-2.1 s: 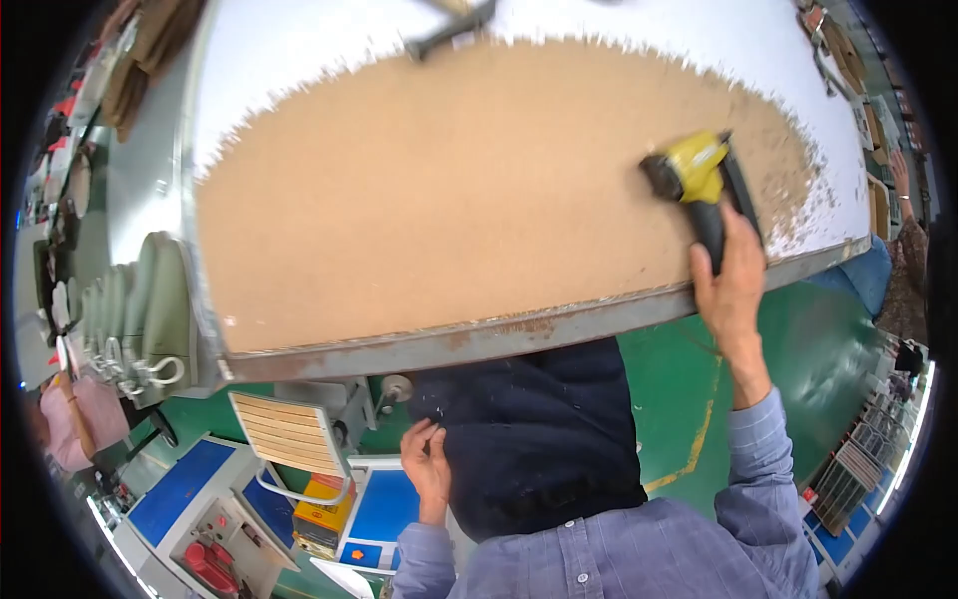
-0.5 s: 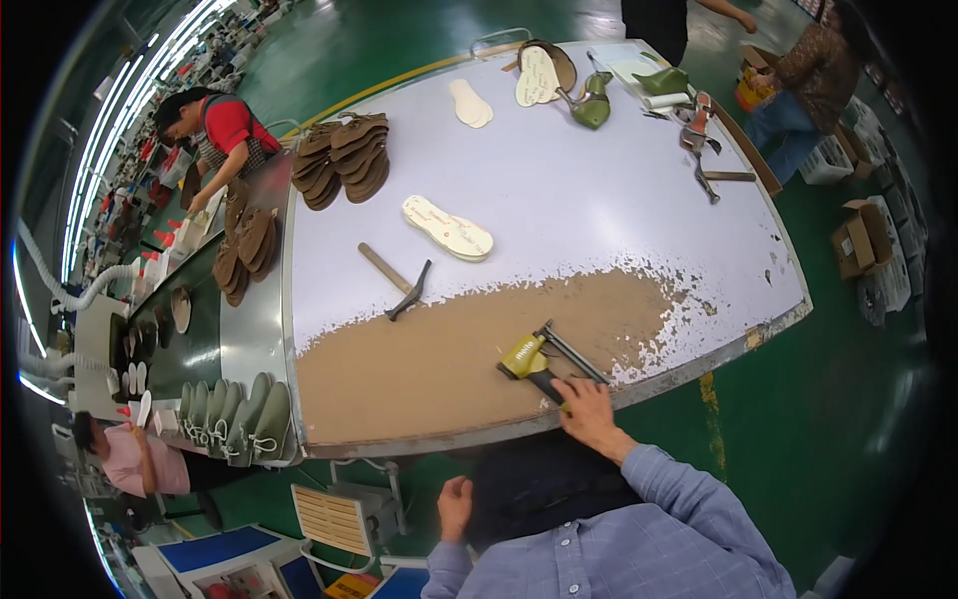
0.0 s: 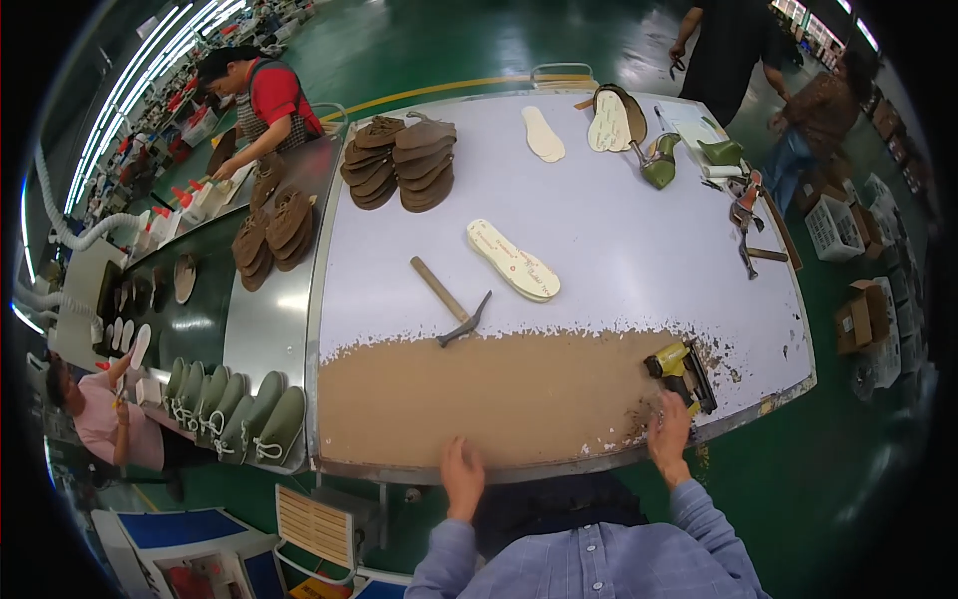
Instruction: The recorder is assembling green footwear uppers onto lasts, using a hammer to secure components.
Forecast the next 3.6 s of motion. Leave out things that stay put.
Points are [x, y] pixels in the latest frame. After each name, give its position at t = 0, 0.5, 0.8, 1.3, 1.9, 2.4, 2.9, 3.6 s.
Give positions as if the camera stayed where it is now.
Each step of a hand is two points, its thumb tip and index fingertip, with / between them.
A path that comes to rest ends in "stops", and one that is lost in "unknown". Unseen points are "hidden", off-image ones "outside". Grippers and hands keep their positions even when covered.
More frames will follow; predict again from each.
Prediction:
left hand: [476, 454]/[464, 440] [450, 423]/[450, 398] [433, 386]/[431, 377] [406, 388]/[392, 371] [406, 444]/[379, 430] [356, 425]/[330, 419] [492, 562]/[481, 559] [381, 550]/[371, 548]
right hand: [656, 418]/[663, 396] [587, 384]/[595, 364] [584, 386]/[591, 367] [596, 388]/[602, 367] [610, 378]/[615, 357] [614, 370]/[620, 349] [607, 355]/[612, 334] [355, 374]/[359, 353]

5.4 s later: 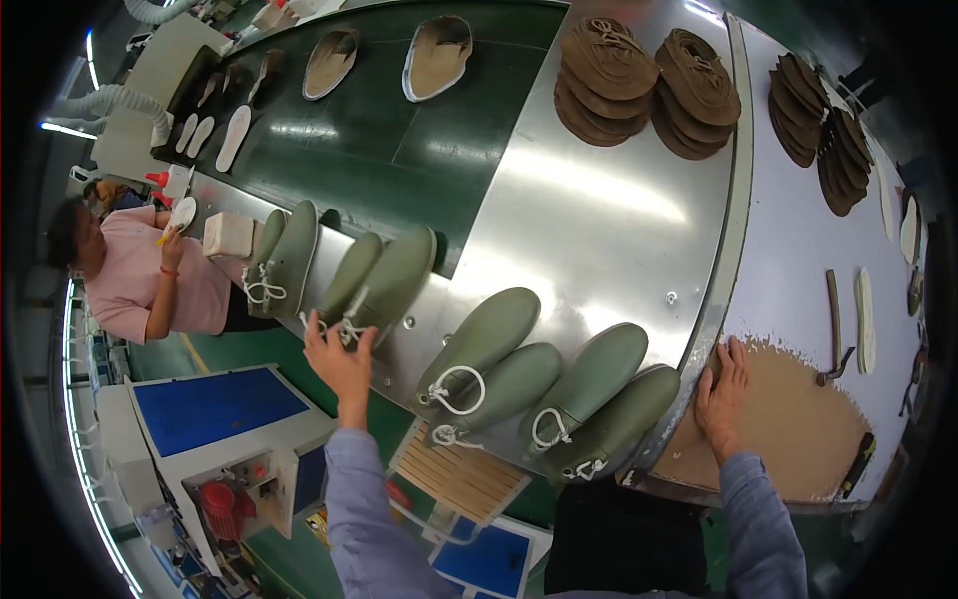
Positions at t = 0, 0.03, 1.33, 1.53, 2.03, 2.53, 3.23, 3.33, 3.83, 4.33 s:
pair of green shoe lasts: [603, 404] [603, 404] [603, 404] [607, 388] [469, 336] [509, 355] stops
pair of green shoe lasts: [376, 282] [365, 278] [346, 260] stops
left hand: [374, 334]/[344, 327] [362, 324]/[333, 320] [586, 460]/[563, 432] [590, 446]/[573, 426] [456, 392]/[418, 375] [634, 352]/[617, 314] [590, 516]/[561, 496] [622, 495]/[606, 477] [743, 454]/[747, 433] [755, 483]/[764, 463]
right hand: [712, 374]/[724, 346] [711, 373]/[723, 345] [697, 367]/[711, 340] [704, 369]/[719, 343] [683, 365]/[697, 340] [684, 386]/[696, 359] [783, 510]/[781, 504] [761, 522]/[755, 518] [639, 589]/[634, 587] [631, 585]/[626, 587]

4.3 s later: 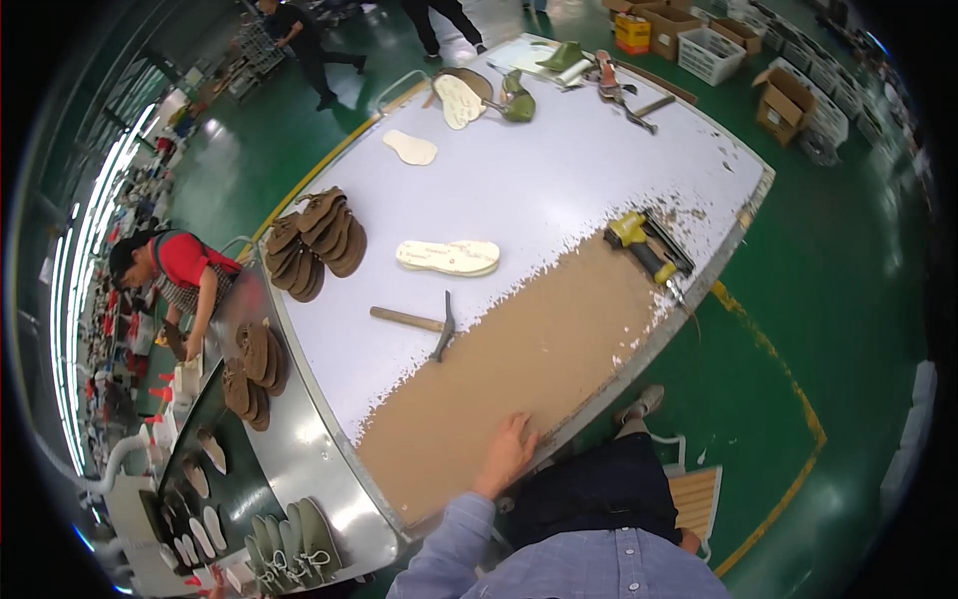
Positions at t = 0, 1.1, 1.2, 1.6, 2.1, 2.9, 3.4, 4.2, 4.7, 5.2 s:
stack of cream insoles: [448, 258] hidden hidden hidden hidden [510, 286] [696, 259] [706, 248] [734, 236] [735, 246]
left hand: [535, 435]/[526, 416] [483, 252]/[465, 240] [484, 244]/[464, 234] [447, 247]/[422, 243] [527, 247]/[499, 241] [530, 296]/[513, 299] [689, 259]/[705, 242] [715, 246]/[705, 244] [698, 252]/[700, 250] [715, 254]/[707, 256]
right hand: [677, 530]/[676, 535] [733, 475]/[725, 478] [727, 477]/[718, 481] [738, 426]/[732, 429] [715, 427]/[711, 429] [740, 375]/[736, 383] [689, 291]/[693, 235] [724, 265]/[713, 234] [747, 234]/[718, 236] [745, 249]/[726, 238]

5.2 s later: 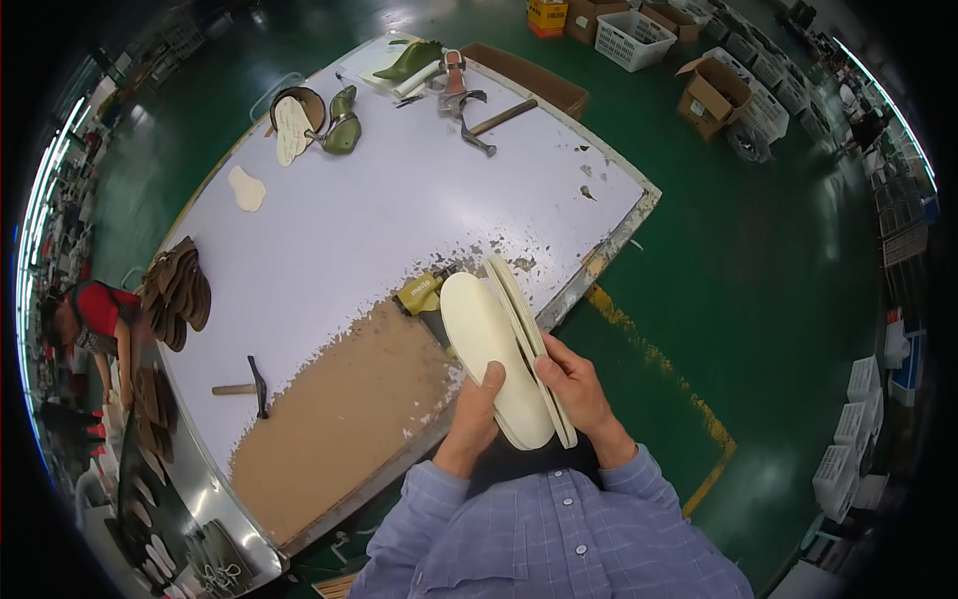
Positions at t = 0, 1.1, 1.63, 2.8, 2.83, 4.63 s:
stack of cream insoles: [531, 347] [594, 337] [674, 364] [650, 360] [650, 357] hidden
pair of cream insoles: [493, 359] [463, 353] [379, 353] [291, 450] [282, 457] hidden
left hand: [493, 363]/[507, 345] [483, 361]/[478, 348] [403, 384]/[342, 351] [309, 448]/[303, 441] [303, 455]/[293, 449] [324, 461]/[310, 462]
right hand: [538, 360]/[528, 330] [608, 351]/[571, 340] [677, 366]/[664, 358] [660, 359]/[639, 353] [659, 357]/[638, 351] [439, 397]/[432, 389]

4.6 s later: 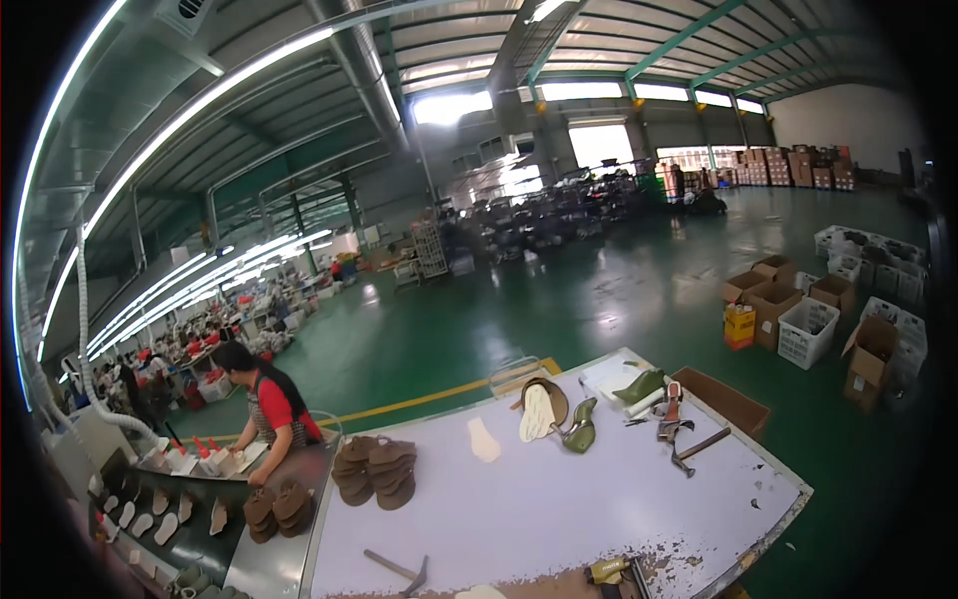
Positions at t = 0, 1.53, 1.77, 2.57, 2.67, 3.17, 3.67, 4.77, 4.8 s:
stack of cream insoles: hidden outside outside outside outside [506, 578] outside stops
left hand: outside outside outside outside outside outside [214, 396]/[222, 411] [199, 121]/[232, 30] [198, 125]/[226, 35]

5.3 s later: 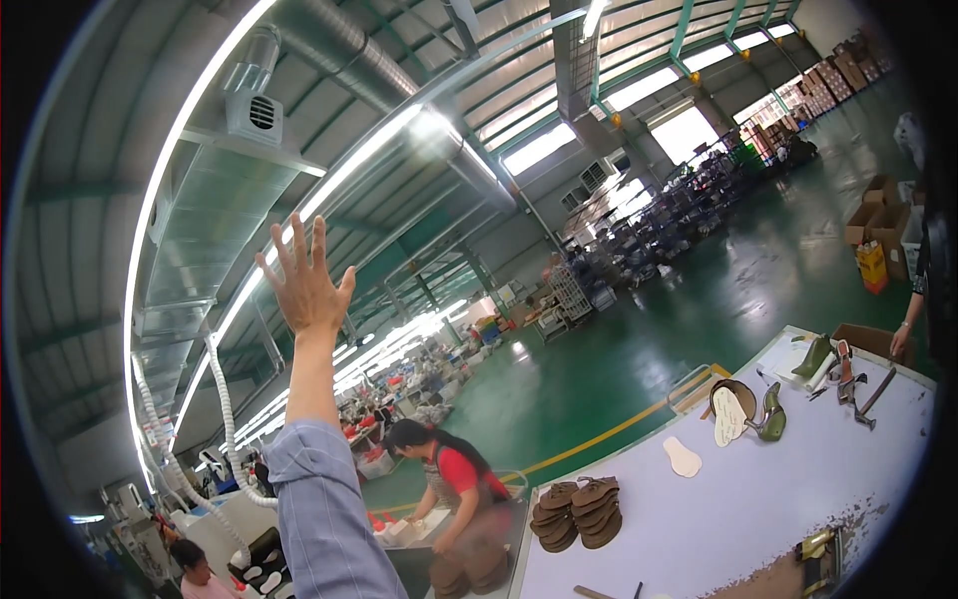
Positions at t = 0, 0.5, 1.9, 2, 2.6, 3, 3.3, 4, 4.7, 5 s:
yellow and black staple gun: [819, 557] [819, 557] [770, 547] [759, 552] hidden hidden hidden outside stops
left hand: [351, 273]/[320, 219] [327, 304]/[289, 265] [770, 583]/[778, 560] [761, 585]/[769, 562] unknown

